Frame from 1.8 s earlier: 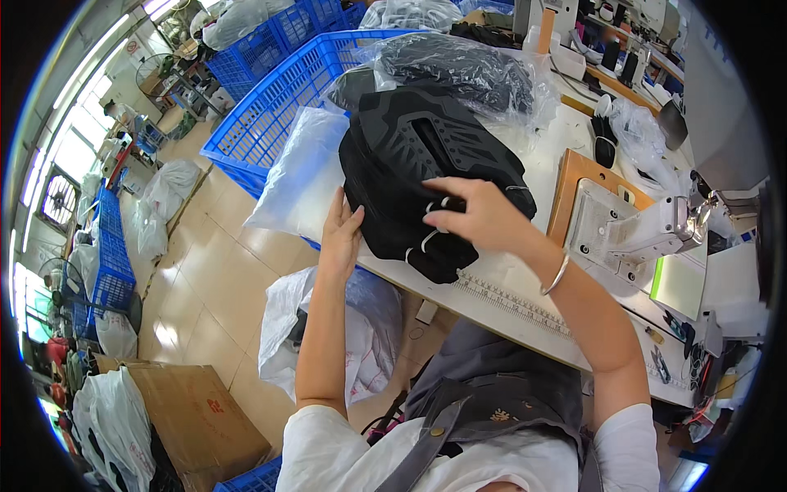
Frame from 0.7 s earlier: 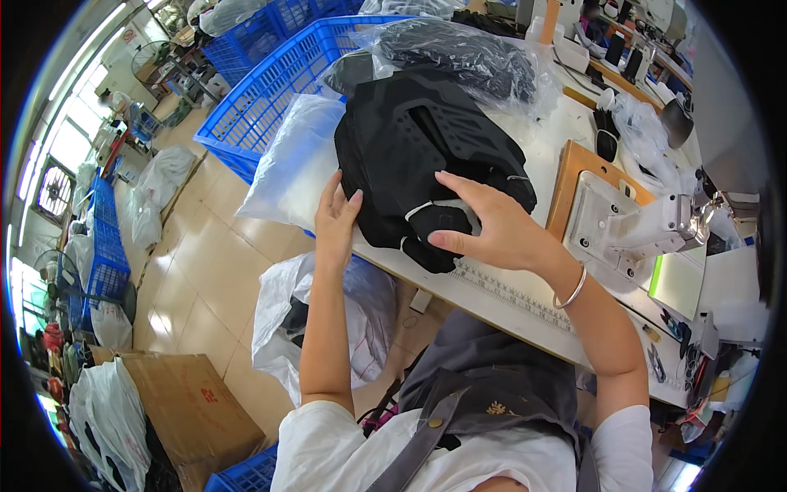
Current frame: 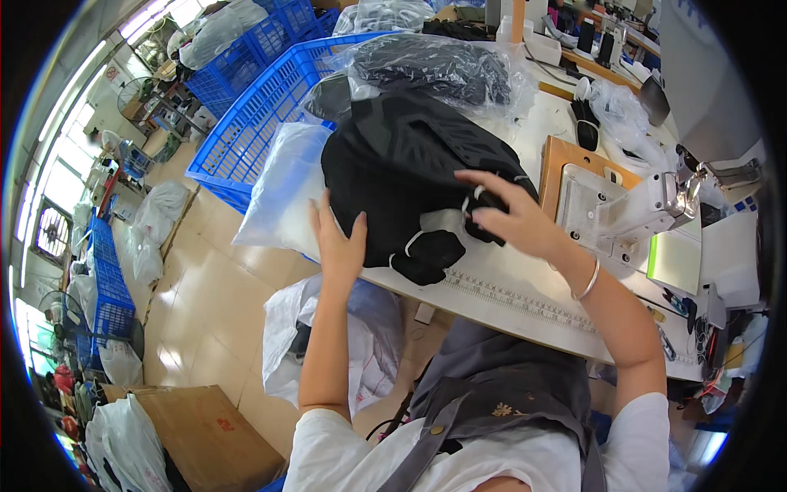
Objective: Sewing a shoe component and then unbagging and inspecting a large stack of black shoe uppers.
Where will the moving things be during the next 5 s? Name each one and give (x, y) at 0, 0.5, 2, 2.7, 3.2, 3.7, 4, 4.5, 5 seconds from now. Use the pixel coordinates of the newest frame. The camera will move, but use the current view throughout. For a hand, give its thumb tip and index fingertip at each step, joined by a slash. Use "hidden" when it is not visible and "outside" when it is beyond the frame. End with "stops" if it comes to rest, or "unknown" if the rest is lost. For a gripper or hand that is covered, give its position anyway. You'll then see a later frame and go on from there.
tied bundle of black shoe uppers: (437, 150) (483, 222) (491, 276) (513, 270) (526, 240) (528, 238) (539, 226) (542, 224) (546, 223)
left hand: (366, 215)/(346, 189) (485, 266)/(504, 252) (492, 393)/(538, 290) (505, 294)/(519, 228) (509, 251)/(527, 232) (524, 229)/(546, 224) (534, 254)/(548, 224) (531, 272)/(535, 231) (520, 276)/(525, 225)
right hand: (479, 216)/(461, 179) (552, 349)/(537, 294) (533, 374)/(541, 328) (545, 328)/(556, 286) (596, 286)/(575, 241) (571, 292)/(570, 255) (580, 283)/(583, 233) (583, 288)/(588, 252) (590, 290)/(591, 238)

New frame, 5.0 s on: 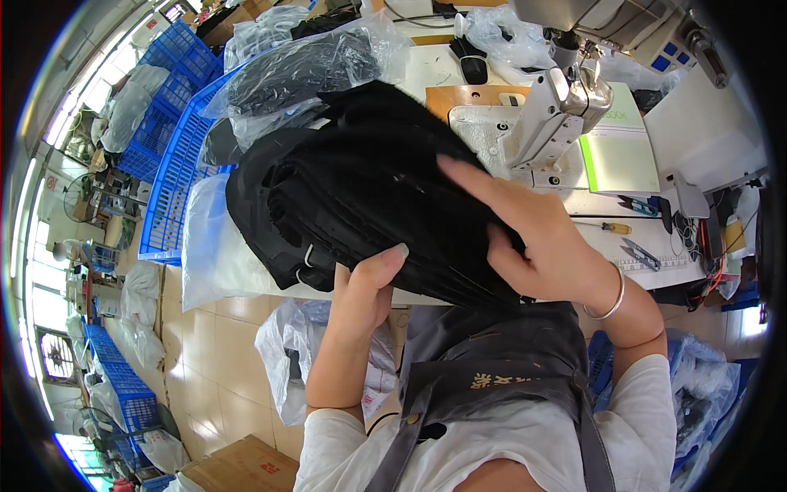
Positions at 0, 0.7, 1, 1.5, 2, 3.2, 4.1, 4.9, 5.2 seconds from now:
tied bundle of black shoe uppers: (393, 194) (385, 206) (389, 214) (399, 207) (400, 208) (395, 203) (396, 198) (403, 198) (402, 192)
left hand: (394, 258)/(390, 201) (398, 265)/(387, 201) (389, 264)/(386, 198) (377, 276)/(373, 201) (379, 268)/(375, 195) (386, 255)/(378, 195) (394, 255)/(384, 196) (387, 250)/(377, 190) (383, 256)/(376, 188)
right hand: (484, 244)/(448, 190) (476, 264)/(460, 151) (495, 241)/(480, 154) (495, 229)/(483, 204) (501, 202)/(494, 153) (482, 257)/(464, 206) (492, 243)/(459, 217) (494, 248)/(464, 206) (494, 246)/(456, 211)

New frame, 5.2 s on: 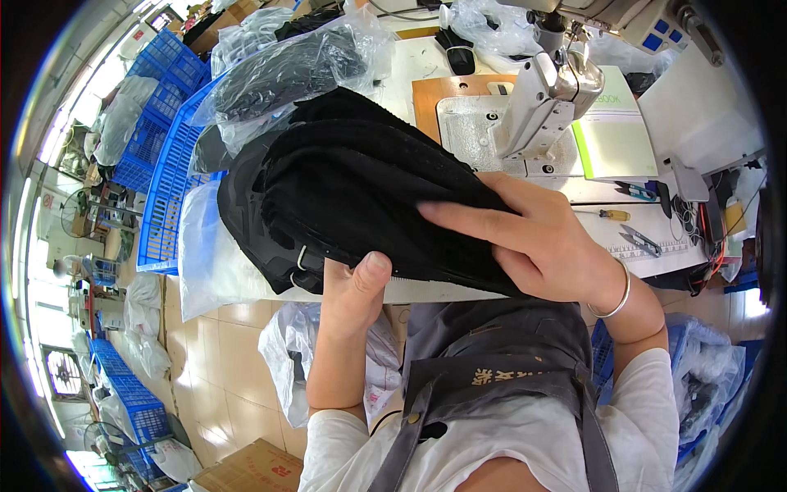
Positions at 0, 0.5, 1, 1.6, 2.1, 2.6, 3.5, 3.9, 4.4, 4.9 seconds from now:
tied bundle of black shoe uppers: (387, 191) (386, 191) (383, 196) (384, 201) (387, 171) (414, 142) (351, 174) (390, 86) (309, 159) (328, 128)
tied bundle of black shoe uppers: (243, 207) (243, 207) (243, 207) (243, 207) (243, 207) (243, 207) (228, 209) (189, 200) (124, 304) (204, 266)
left hand: (371, 259)/(363, 188) (368, 251)/(363, 187) (366, 253)/(365, 187) (374, 251)/(362, 188) (407, 229)/(406, 198) (229, 256)/(234, 240) (255, 191)/(276, 190) (188, 215)/(197, 195) (148, 378)/(139, 337) (302, 299)/(317, 224)
right hand: (487, 242)/(443, 208) (481, 255)/(449, 215) (483, 255)/(455, 224) (480, 259)/(442, 225) (477, 282)/(449, 218) (490, 167)/(476, 150) (389, 187)/(373, 179) (446, 89)/(436, 69) (337, 225)/(318, 220) (362, 307)/(324, 211)

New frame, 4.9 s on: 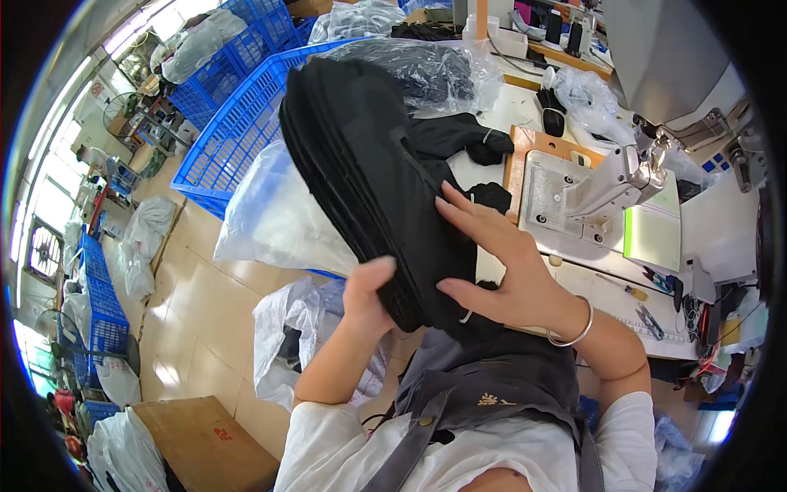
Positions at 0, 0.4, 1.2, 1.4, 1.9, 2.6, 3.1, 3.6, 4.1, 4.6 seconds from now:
tied bundle of black shoe uppers: (375, 191) (434, 198) (452, 231) (462, 236) (471, 239) (476, 236) (478, 235) (472, 235) stops
left hand: (398, 267)/(419, 210) (448, 254)/(435, 193) (393, 213)/(461, 183) (421, 250)/(458, 191) (408, 284)/(460, 201) (388, 277)/(423, 223) (385, 275)/(422, 221) (384, 278)/(421, 224) (383, 277)/(418, 228) (383, 276)/(416, 229)
right hand: (443, 295)/(450, 199) (541, 324)/(497, 171) (550, 320)/(521, 243) (531, 340)/(514, 246) (544, 324)/(521, 251) (559, 279)/(541, 247) (558, 277)/(541, 251) (554, 287)/(532, 259) (546, 290)/(530, 264) (547, 290)/(531, 266)

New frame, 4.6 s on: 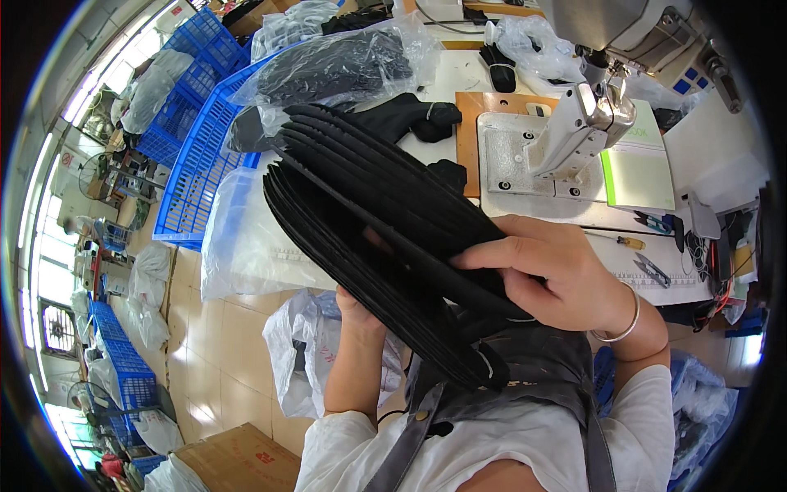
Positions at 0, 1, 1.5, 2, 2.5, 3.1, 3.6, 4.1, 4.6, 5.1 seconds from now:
tied bundle of black shoe uppers: (391, 236) (393, 225) (395, 226) (394, 220) stops
left hand: (340, 287)/(365, 231) (349, 282)/(377, 227) (346, 294)/(369, 205) (342, 245)/(371, 210) (342, 247)/(371, 215) (332, 240)/(374, 200) (333, 235)/(378, 193) (334, 233)/(376, 195) stops
right hand: (504, 274)/(472, 254) (476, 344)/(463, 255) (479, 312)/(462, 262) (476, 311)/(460, 263) (488, 299)/(458, 265) (480, 306)/(451, 272) (489, 295)/(447, 278) (495, 297)/(446, 284) (498, 294)/(441, 273) (485, 296)/(442, 273)

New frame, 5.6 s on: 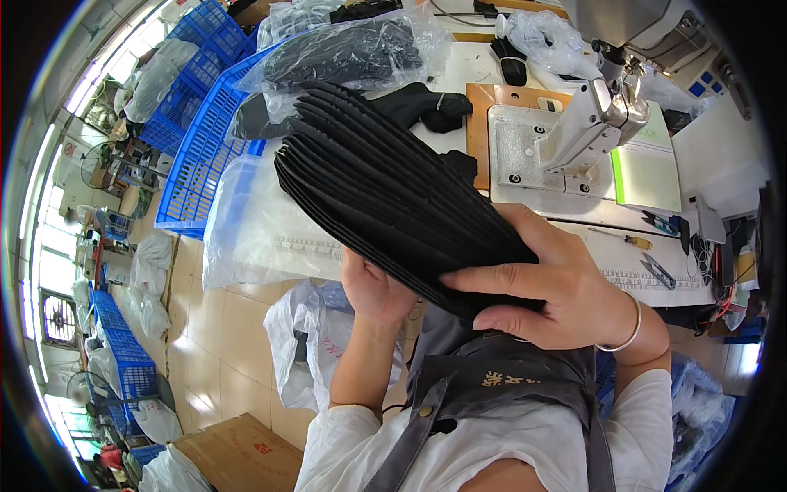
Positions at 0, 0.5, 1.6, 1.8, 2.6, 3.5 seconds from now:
tied bundle of black shoe uppers: (403, 202) (404, 197) (404, 198) (411, 199) (483, 129) (336, 146)
left hand: (339, 224)/(380, 186) (344, 221)/(381, 184) (341, 221)/(386, 181) (386, 258)/(409, 196) (358, 270)/(368, 210) (273, 219)/(259, 208)
right hand: (486, 309)/(455, 282) (510, 285)/(458, 283) (493, 301)/(454, 255) (503, 312)/(448, 239) (572, 163)/(575, 59) (345, 238)/(321, 213)

